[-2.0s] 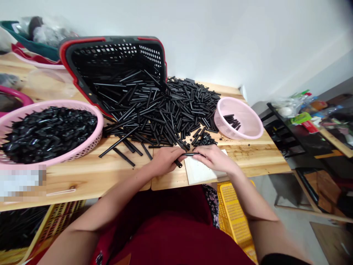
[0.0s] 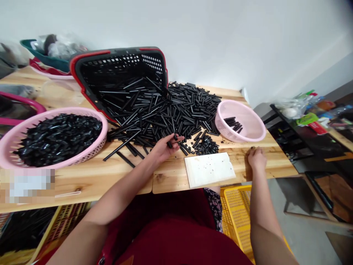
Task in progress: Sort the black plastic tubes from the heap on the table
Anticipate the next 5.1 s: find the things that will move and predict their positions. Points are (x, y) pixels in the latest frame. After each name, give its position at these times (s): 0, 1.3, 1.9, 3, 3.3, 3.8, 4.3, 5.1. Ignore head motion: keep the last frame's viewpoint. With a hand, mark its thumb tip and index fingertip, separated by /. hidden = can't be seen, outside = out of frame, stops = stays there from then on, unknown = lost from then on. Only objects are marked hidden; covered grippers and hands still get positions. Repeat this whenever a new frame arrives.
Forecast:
short black plastic tube: (172, 141) (176, 146) (178, 142) (182, 143) (178, 142) (182, 148) (184, 150) (187, 152)
left hand: (175, 135)/(179, 137) (180, 149)/(175, 150) (176, 136)/(177, 139) (183, 146)/(182, 141) (182, 143)/(180, 143) (186, 151)/(189, 147) (187, 152)/(190, 148) (186, 156)/(191, 149)

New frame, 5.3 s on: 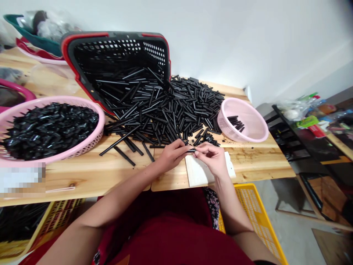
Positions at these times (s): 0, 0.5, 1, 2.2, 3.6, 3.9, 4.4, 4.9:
short black plastic tube: (189, 150) (190, 152) (190, 152) (192, 155) (188, 155) (187, 156) (186, 156) (219, 162)
left hand: (187, 154)/(193, 147) (187, 155)/(192, 149) (188, 155)/(192, 150) (192, 159)/(197, 155) (192, 160)/(191, 155) (194, 160)/(191, 159) (194, 162)/(194, 151) (197, 172)/(195, 168)
right hand: (195, 155)/(195, 150) (196, 155)/(197, 153) (197, 156)/(197, 153) (201, 159)/(196, 154) (195, 162)/(198, 158) (197, 159)/(196, 157) (184, 162)/(186, 147) (232, 151)/(230, 153)

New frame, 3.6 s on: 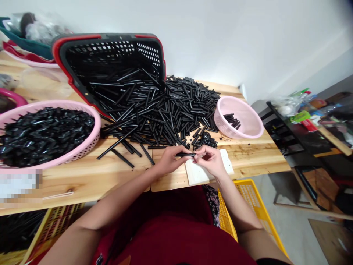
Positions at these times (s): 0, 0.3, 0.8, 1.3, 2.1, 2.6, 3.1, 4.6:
short black plastic tube: (186, 155) (186, 155) (184, 155) (217, 160) (190, 152) (249, 148) hidden hidden
black plastic tube: hidden hidden hidden hidden hidden (180, 151) (180, 148) (174, 140)
left hand: (190, 159)/(190, 154) (193, 158)/(190, 158) (192, 161)/(193, 150) (196, 170)/(194, 167) (190, 156)/(192, 146) (183, 151)/(178, 148) (187, 149)/(186, 148) (183, 143)/(177, 134)
right hand: (193, 160)/(197, 157) (196, 158)/(194, 155) (183, 161)/(184, 146) (229, 148)/(227, 150) (202, 149)/(196, 145) (248, 146)/(248, 145) (223, 139)/(221, 136) (196, 149)/(196, 144)

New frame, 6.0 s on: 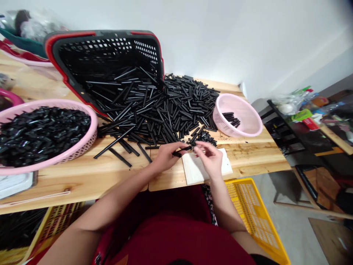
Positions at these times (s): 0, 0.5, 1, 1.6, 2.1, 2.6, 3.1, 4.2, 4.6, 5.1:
black plastic tube: (185, 149) (176, 145) (178, 146) (179, 146) (180, 146) (182, 150) (180, 147) (181, 152) (198, 143) (193, 148)
right hand: (198, 148)/(198, 141) (195, 145)/(194, 144) (193, 146)/(192, 142) (187, 146)/(188, 143) (189, 145)/(190, 143) (188, 146)/(188, 144) (187, 148)/(188, 142) (190, 152)/(190, 148) (216, 145)/(218, 142) (209, 151)/(209, 146)

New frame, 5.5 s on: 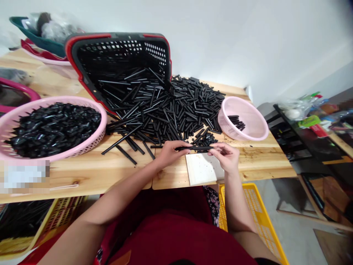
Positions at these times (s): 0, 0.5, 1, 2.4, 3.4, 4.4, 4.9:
black plastic tube: (194, 149) (194, 149) (188, 144) (190, 145) (239, 120) hidden hidden
gray basket with red rim: (119, 70) (119, 70) (119, 70) (119, 70) (119, 70) (119, 70) (128, 69)
left hand: (191, 151)/(191, 146) (191, 153)/(189, 148) (184, 141)/(185, 141) (193, 151)/(188, 162) (182, 141)/(180, 146) (92, 121)/(83, 110) (93, 82)/(82, 68)
right hand: (210, 151)/(211, 147) (210, 152)/(210, 148) (198, 151)/(199, 148) (194, 140)/(188, 141) (227, 127)/(230, 123) (176, 104)/(175, 103) (168, 73)/(176, 67)

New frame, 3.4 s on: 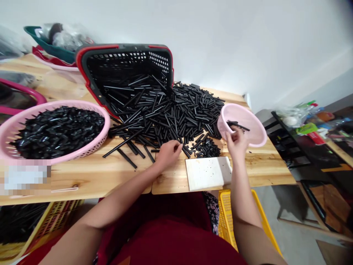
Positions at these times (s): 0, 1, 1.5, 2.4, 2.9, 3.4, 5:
gray basket with red rim: (126, 79) (126, 79) (133, 77) (134, 81) stops
bunch of long black tubes: (146, 140) (146, 140) (146, 140) (147, 145) (147, 137) (146, 123) (135, 85)
left hand: (183, 145)/(180, 151) (97, 126)/(90, 115) (99, 88)/(90, 75) (133, 170)/(110, 145) (148, 152)/(131, 125) (144, 132)/(134, 117) (138, 75)/(136, 84)
right hand: (227, 133)/(230, 128) (177, 110)/(177, 109) (170, 80)/(178, 75) (166, 156)/(170, 130) (158, 148)/(160, 126) (156, 133)/(153, 114) (142, 60)/(139, 58)

